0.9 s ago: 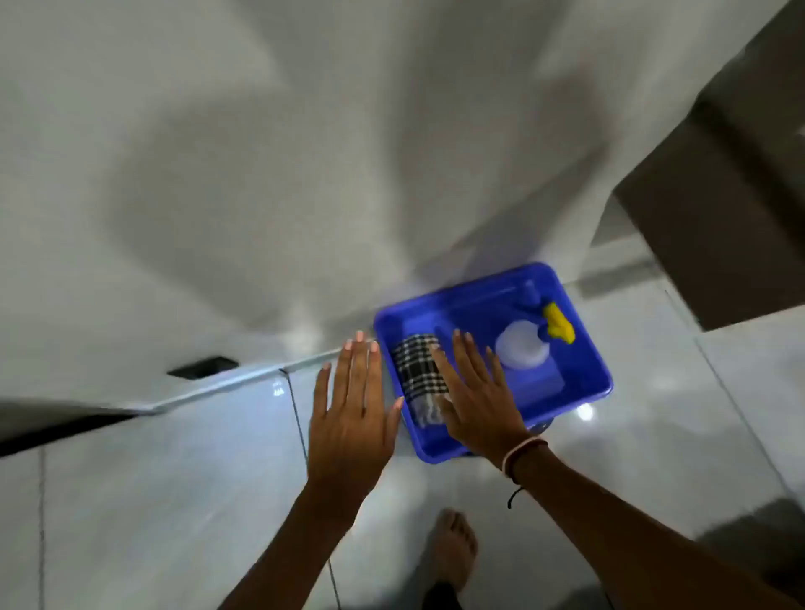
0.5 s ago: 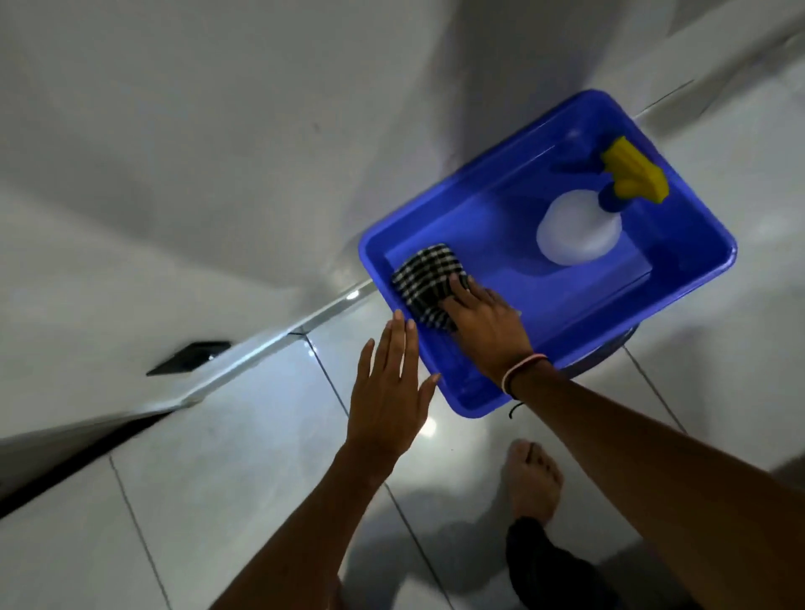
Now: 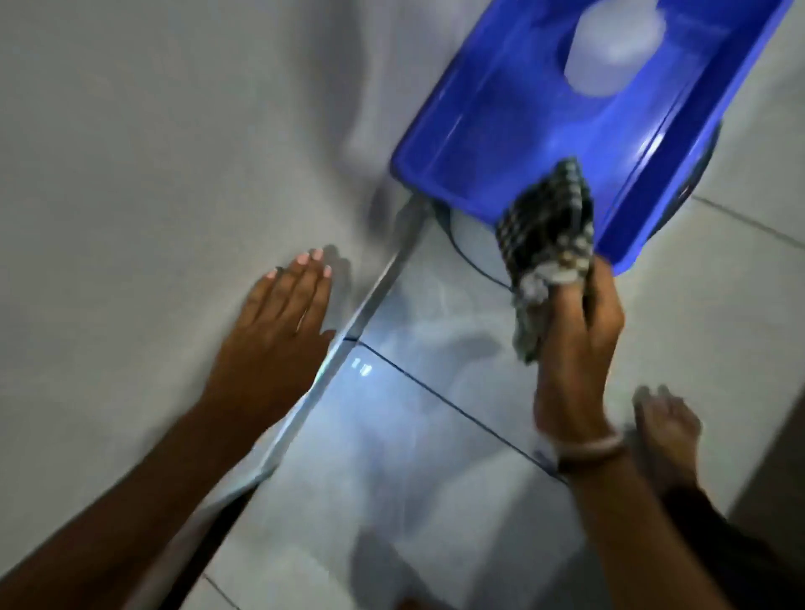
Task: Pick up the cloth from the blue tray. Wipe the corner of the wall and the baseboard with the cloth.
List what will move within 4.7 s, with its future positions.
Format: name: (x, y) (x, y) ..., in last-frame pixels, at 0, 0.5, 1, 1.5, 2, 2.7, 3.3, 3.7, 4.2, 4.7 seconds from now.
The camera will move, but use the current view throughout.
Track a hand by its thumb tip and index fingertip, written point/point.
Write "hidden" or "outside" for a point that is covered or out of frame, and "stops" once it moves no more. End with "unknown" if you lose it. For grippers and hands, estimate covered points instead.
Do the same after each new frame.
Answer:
black and white checkered cloth: (546, 252) (376, 323) (418, 245) (422, 235) (414, 249) (398, 274) (349, 347) (315, 400) (286, 452) (319, 396)
left hand: (326, 317)/(307, 268) (358, 283)/(386, 230) (357, 277)/(387, 230) (358, 280)/(380, 230) (351, 276)/(374, 226) (355, 276)/(374, 228) (271, 399)/(246, 373) (258, 394)/(240, 374) (260, 393)/(239, 373) (261, 397)/(245, 377)
right hand: (550, 272)/(540, 268) (370, 345)/(370, 325) (406, 249)/(429, 230) (414, 229)/(436, 222) (407, 242)/(425, 230) (392, 267)/(409, 248) (343, 345)/(360, 324) (296, 410)/(316, 379) (268, 470)/(290, 428) (296, 418)/(319, 382)

